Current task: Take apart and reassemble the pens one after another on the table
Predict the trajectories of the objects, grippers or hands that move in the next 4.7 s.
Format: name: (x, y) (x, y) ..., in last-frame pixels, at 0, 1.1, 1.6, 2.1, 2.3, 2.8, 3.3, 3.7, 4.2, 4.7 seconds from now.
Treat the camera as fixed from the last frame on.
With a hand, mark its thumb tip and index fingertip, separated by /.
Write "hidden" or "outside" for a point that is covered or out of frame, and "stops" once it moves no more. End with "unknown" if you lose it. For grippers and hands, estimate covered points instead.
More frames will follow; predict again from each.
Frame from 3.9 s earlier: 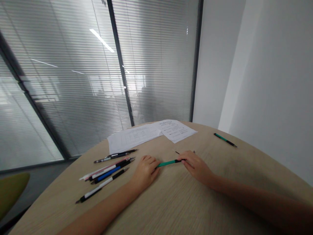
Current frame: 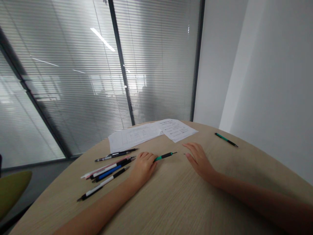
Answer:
green pen with black grip: (161, 157) (161, 160) (161, 160) (162, 160) (162, 161) (162, 161) (165, 164) (166, 165) (162, 159) (159, 156)
left hand: (156, 161)/(158, 160) (155, 163)/(156, 162) (154, 163)/(156, 163) (156, 163)/(157, 163) (156, 164)/(158, 163) (156, 164)/(158, 164) (158, 167)/(160, 167) (160, 168)/(161, 168) (157, 164)/(157, 165) (154, 161)/(155, 162)
right hand: (187, 154)/(182, 146) (189, 155)/(185, 155) (187, 153)/(186, 155) (183, 158)/(180, 158) (184, 158)/(180, 158) (184, 158)/(180, 159) (182, 161)/(179, 161) (182, 164)/(178, 163) (189, 151)/(184, 147) (193, 150)/(192, 152)

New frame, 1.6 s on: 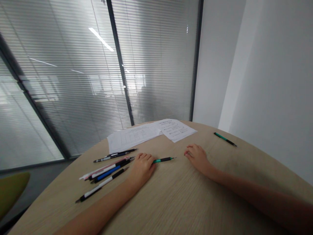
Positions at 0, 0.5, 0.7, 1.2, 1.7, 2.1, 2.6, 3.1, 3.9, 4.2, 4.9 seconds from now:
green pen with black grip: (160, 161) (161, 161) (161, 161) (161, 162) (164, 164) (166, 165) (162, 159) (158, 156) (162, 161) stops
small metal pen tip: hidden hidden hidden hidden hidden hidden (193, 152) (187, 154) (179, 157) stops
left hand: (154, 164)/(156, 163) (155, 164)/(157, 163) (155, 164)/(157, 164) (156, 165)/(157, 164) (157, 167)/(159, 167) (159, 169)/(161, 168) (156, 164)/(157, 165) (153, 161)/(154, 162) (156, 165)/(157, 165) (156, 165)/(158, 165) (158, 165)/(159, 165)
right hand: (187, 153)/(185, 155) (183, 158)/(179, 158) (183, 158)/(179, 159) (183, 158)/(180, 159) (181, 162)/(178, 161) (181, 164)/(177, 164) (189, 151)/(183, 147) (192, 150)/(191, 152) (180, 160)/(179, 157) stops

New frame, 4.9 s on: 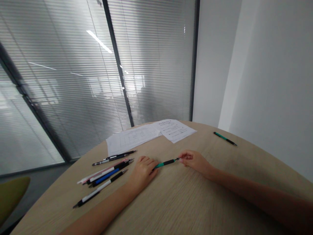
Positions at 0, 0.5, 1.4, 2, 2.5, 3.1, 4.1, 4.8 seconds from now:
small metal pen tip: (178, 159) (178, 161) (180, 165) (177, 159) (178, 163) stops
left hand: (158, 167)/(159, 167) (158, 168)/(159, 167) (162, 171)/(162, 170) (160, 168)/(160, 169) (161, 170)/(161, 170) stops
right hand: (180, 161)/(178, 160) (179, 164)/(179, 163) (179, 162)/(183, 170) (178, 164)/(175, 159) (179, 164)/(178, 164) (179, 167)/(176, 162) (179, 167)/(179, 168) (179, 166)/(179, 167)

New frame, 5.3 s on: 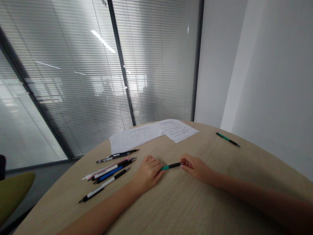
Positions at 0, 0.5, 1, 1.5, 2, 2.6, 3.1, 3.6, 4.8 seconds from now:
green pen with black grip: (169, 167) (169, 167) (169, 167) (169, 167) (172, 160) (171, 164) (173, 179) (196, 144) (202, 148)
small metal pen tip: (182, 164) hidden hidden hidden hidden hidden hidden hidden (205, 167)
left hand: (164, 170)/(164, 171) (164, 170)/(163, 171) (165, 170)/(164, 170) (165, 170)/(165, 169) (163, 167)/(165, 163) (168, 169)/(165, 176) (175, 180)/(175, 185) (174, 187)/(172, 163) (173, 184)/(170, 165)
right hand: (182, 167)/(180, 164) (181, 165)/(181, 166) (182, 165)/(182, 167) (182, 164)/(186, 170) (186, 153)/(189, 161) (184, 161)/(178, 151) (181, 177)/(171, 175) (192, 147)/(189, 145) (200, 126)/(203, 140)

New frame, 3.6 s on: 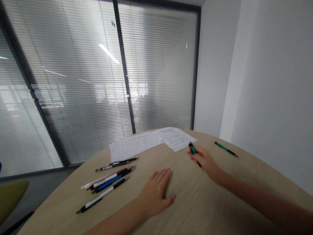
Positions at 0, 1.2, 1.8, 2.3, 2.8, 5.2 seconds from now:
green pen with black grip: (195, 154) (202, 158) (205, 160) (206, 161) (206, 160) (219, 149)
right hand: (191, 156)/(189, 155) (199, 136)/(201, 150) (199, 138)/(204, 150) (199, 138)/(206, 150) (200, 138)/(206, 148) (226, 152)/(227, 155)

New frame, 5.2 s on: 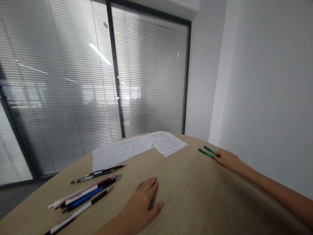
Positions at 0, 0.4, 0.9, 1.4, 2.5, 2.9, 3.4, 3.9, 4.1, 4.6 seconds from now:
green pen with black grip: (208, 154) (211, 155) (215, 155) (215, 155) (214, 155) stops
left hand: (160, 205)/(160, 184) (160, 205)/(159, 184) (161, 205)/(160, 184) (161, 204)/(160, 184) (161, 205)/(159, 184) (161, 206)/(160, 184) (163, 209)/(162, 187) (96, 185)/(100, 183) (94, 189)/(100, 184) (97, 185)/(103, 184)
right hand: (215, 156)/(216, 159) (220, 161)/(223, 165) (220, 160)/(224, 164) (221, 160)/(226, 163) (222, 160)/(227, 163) (201, 157)/(198, 152) (176, 205)/(170, 185) stops

